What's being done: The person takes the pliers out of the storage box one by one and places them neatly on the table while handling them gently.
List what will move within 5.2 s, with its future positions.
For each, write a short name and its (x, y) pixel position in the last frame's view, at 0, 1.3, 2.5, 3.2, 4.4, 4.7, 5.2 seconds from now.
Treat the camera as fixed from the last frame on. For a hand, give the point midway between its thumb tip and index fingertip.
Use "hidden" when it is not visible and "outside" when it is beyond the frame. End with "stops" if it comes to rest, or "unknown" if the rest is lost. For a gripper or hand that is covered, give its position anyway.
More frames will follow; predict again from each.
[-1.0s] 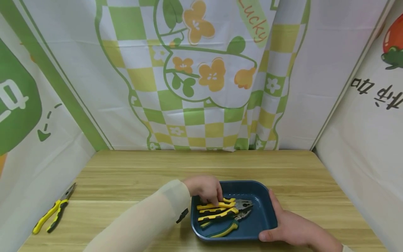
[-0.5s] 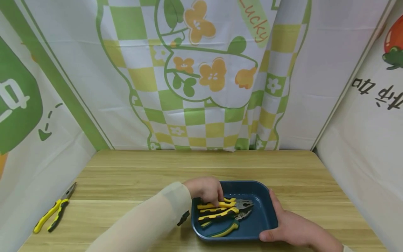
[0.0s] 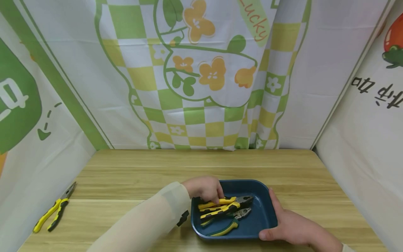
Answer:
yellow and black pliers with dark jaws: (227, 206) (223, 178) (168, 183) (168, 192) (170, 192) (171, 185) (169, 186)
left hand: (214, 200) (214, 178) (160, 184) (159, 191) (166, 191) (174, 196) (169, 197)

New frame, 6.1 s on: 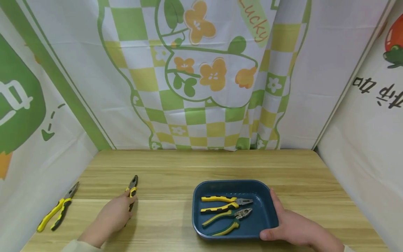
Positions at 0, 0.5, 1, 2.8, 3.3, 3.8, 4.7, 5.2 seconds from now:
yellow and black pliers with dark jaws: (131, 192) (104, 193) (91, 194) hidden hidden (79, 203) stops
left hand: (130, 203) (102, 203) (89, 204) unknown

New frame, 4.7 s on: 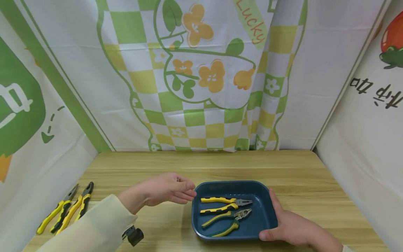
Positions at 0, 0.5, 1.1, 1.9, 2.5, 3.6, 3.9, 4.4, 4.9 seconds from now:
green and yellow pliers: (230, 221) (230, 221) (230, 221) (234, 223) (235, 225) stops
left hand: (188, 184) (212, 198) (218, 205) (224, 207) (220, 212) (220, 218) stops

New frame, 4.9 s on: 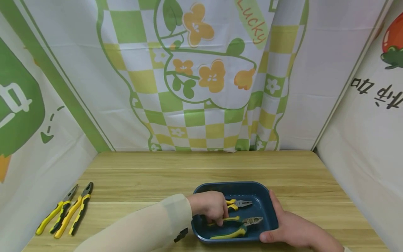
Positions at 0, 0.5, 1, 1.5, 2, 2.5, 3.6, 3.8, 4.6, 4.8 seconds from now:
green and yellow pliers: (237, 226) (236, 218) (235, 212) (233, 204) (228, 195) (205, 185) (156, 192) (155, 194) (156, 197) (156, 198)
left hand: (218, 220) (218, 217) (219, 211) (218, 207) (214, 200) (195, 192) (148, 201) (145, 201) (145, 204) (147, 201)

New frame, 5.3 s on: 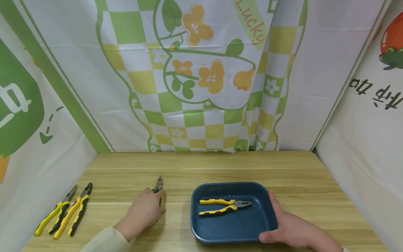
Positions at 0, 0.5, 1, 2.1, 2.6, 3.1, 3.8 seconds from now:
green and yellow pliers: (157, 192) (152, 191) (129, 193) (104, 196) (98, 198) (97, 202) (97, 202)
left hand: (161, 197) (151, 199) (129, 202) (102, 203) (99, 204) (120, 197) (187, 183)

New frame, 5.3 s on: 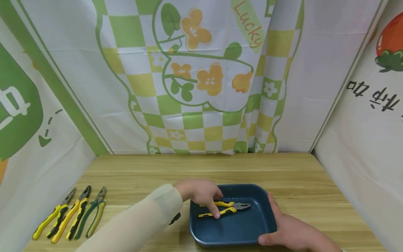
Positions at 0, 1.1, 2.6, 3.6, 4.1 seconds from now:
yellow and black pliers with gray jaws: (225, 208) (234, 218) (239, 222) stops
left hand: (216, 204) (223, 214) (225, 214) (225, 220) (225, 220)

